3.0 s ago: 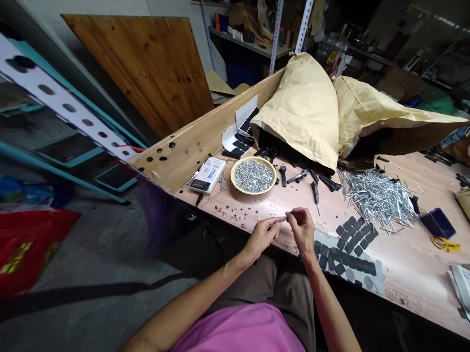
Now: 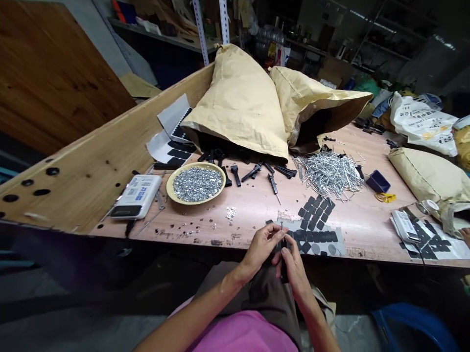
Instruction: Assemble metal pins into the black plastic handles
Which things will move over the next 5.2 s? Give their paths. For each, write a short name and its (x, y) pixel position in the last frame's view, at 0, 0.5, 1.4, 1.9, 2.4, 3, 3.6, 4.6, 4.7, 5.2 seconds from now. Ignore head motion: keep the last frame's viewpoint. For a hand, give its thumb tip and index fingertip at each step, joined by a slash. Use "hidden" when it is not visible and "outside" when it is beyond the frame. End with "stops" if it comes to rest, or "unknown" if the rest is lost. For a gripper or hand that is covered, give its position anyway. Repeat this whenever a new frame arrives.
black plastic handle with metal pin: (283, 250) (285, 281) (283, 280) (283, 279) (316, 296) hidden hidden hidden hidden hidden
black plastic handle with metal pin: (273, 185) (273, 185) (273, 185) (273, 185) (273, 185) (250, 229) (206, 239) (203, 237) (206, 236) (218, 232)
left hand: (287, 230)/(284, 235) (287, 257)/(289, 261) (243, 224)/(247, 218) (245, 223)/(249, 217) (276, 197)/(279, 200) (252, 231)/(261, 227) (217, 231)/(222, 226) (213, 228)/(219, 224) (216, 228)/(222, 225) (226, 228)/(234, 221)
right hand: (282, 246)/(276, 239) (283, 263)/(276, 271) unknown

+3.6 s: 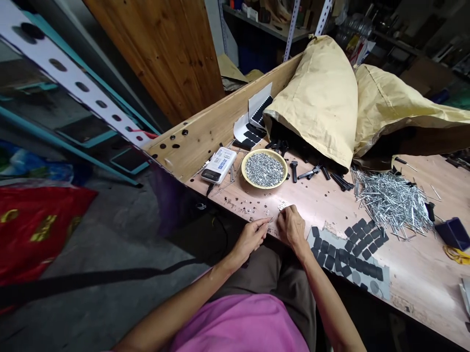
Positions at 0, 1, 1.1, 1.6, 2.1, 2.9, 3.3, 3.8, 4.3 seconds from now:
black plastic handle with metal pin: (260, 226) (259, 224) (262, 224) (274, 226) (277, 227) (273, 245) (287, 238) (289, 241) (292, 244)
left hand: (272, 223)/(273, 219) (270, 220)/(271, 216) (273, 221)/(273, 217) (282, 225)/(286, 220) (285, 228)/(289, 221) (294, 236)/(297, 229) (295, 239)/(301, 237) (300, 243)/(302, 241) (296, 246)/(304, 245)
right hand: (281, 214)/(279, 216) (280, 216)/(277, 216) (281, 215)/(277, 216) (289, 216)/(297, 215) (293, 220)/(302, 219) (300, 230)/(296, 229) (303, 236)/(298, 237) (306, 243)/(298, 240) (304, 242)/(298, 244)

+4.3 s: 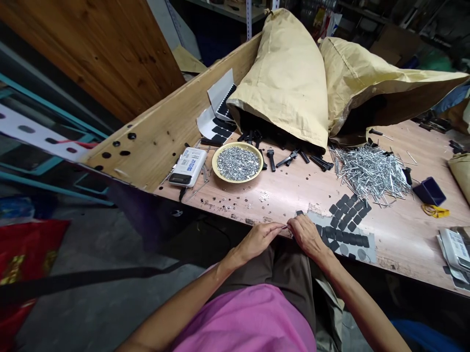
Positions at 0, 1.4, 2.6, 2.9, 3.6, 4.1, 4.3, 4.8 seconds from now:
black plastic handle with metal pin: (275, 230) (282, 233) (286, 232) (288, 232) (291, 230) (293, 231) (294, 233) (302, 239)
left hand: (280, 230)/(289, 228) (291, 233)/(297, 232) (299, 232)/(303, 235) (295, 232)/(302, 232) (297, 229)/(304, 229) (299, 232)/(306, 233) (298, 235)/(306, 235) (308, 226)/(306, 228)
right hand: (287, 226)/(283, 228) (296, 229)/(293, 229) (305, 230)/(295, 229) (304, 231)/(295, 229) (308, 224)/(301, 222) (308, 226)/(303, 229) (304, 232)/(304, 235) (309, 235)/(297, 237)

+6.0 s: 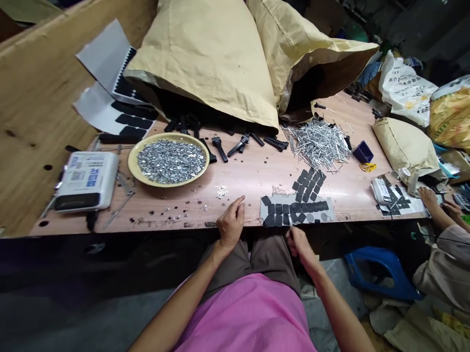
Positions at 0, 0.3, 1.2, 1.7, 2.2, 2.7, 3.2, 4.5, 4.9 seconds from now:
black plastic handle with metal pin: hidden (287, 242) (282, 252) hidden hidden hidden hidden hidden hidden
bunch of black plastic handles: (239, 146) (239, 146) (239, 146) (239, 146) (239, 146) (252, 146) (258, 164) (245, 153) (253, 166)
left hand: (241, 204)/(244, 198) (240, 204)/(242, 197) (240, 204)/(242, 197) (241, 196)/(246, 189) (232, 154)/(229, 142) (249, 157)/(239, 145) (262, 160)/(263, 168) (263, 157)/(258, 155) (268, 163)/(267, 165)

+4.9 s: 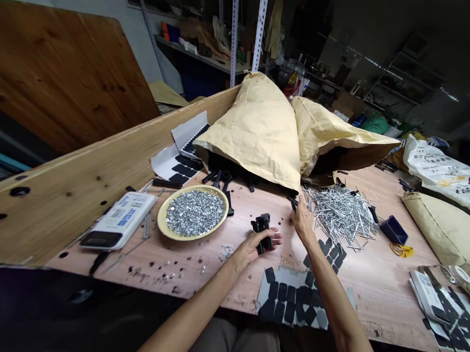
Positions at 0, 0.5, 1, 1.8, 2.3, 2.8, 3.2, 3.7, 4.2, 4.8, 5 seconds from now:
bunch of black plastic handles: (262, 232) (272, 244) (273, 240) (285, 258) (279, 260) (282, 245) (278, 241) (288, 245) (284, 238) (280, 236) (277, 236)
metal pin: hidden hidden hidden hidden hidden hidden (319, 228) (311, 241) hidden hidden hidden
left hand: (278, 231)/(277, 231) (282, 242)/(282, 244) (287, 252)/(282, 244) (280, 263)/(292, 253) (281, 261)/(290, 249) (283, 253)/(291, 242) (285, 252)/(282, 240) (295, 256)/(292, 244) (290, 253)/(288, 240) (298, 253)/(290, 246) (294, 250)/(287, 247)
right hand: (296, 210)/(293, 202) (288, 245)/(279, 235) (330, 235)/(322, 234) (317, 243)/(320, 235) (325, 235)/(319, 230) (324, 226)/(317, 227) (320, 232)/(318, 225) (312, 239)/(315, 235) (312, 261)/(305, 261) (305, 257)/(304, 261) (307, 260)/(303, 262)

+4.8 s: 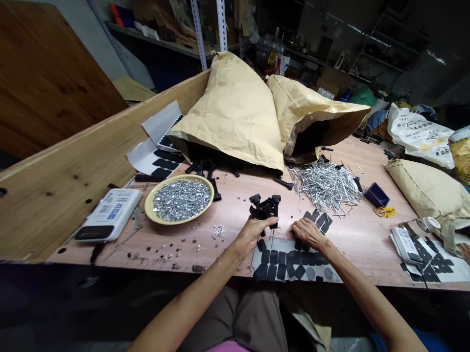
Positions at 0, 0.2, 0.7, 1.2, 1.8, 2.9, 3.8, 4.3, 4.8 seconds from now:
bunch of black plastic handles: (264, 208) (263, 209) (271, 210) (275, 213) (262, 198) (286, 221) (279, 214) (271, 209) (277, 208)
metal pin: hidden hidden (298, 214) (287, 214) hidden hidden hidden hidden hidden
left hand: (281, 220)/(275, 216) (278, 219)/(273, 217) (274, 222)/(273, 217) (276, 225)/(278, 218) (272, 210)/(271, 207) (279, 233)/(288, 225) (279, 217)/(284, 212) (274, 216)/(274, 209) (275, 221)/(279, 212)
right hand: (294, 228)/(294, 231) (296, 229)/(293, 232) (303, 209)/(302, 203) (292, 212)/(294, 208) (298, 196)/(300, 200) (299, 201)/(304, 195) (306, 185)/(303, 195) (306, 193)/(301, 193) (308, 196)/(303, 193)

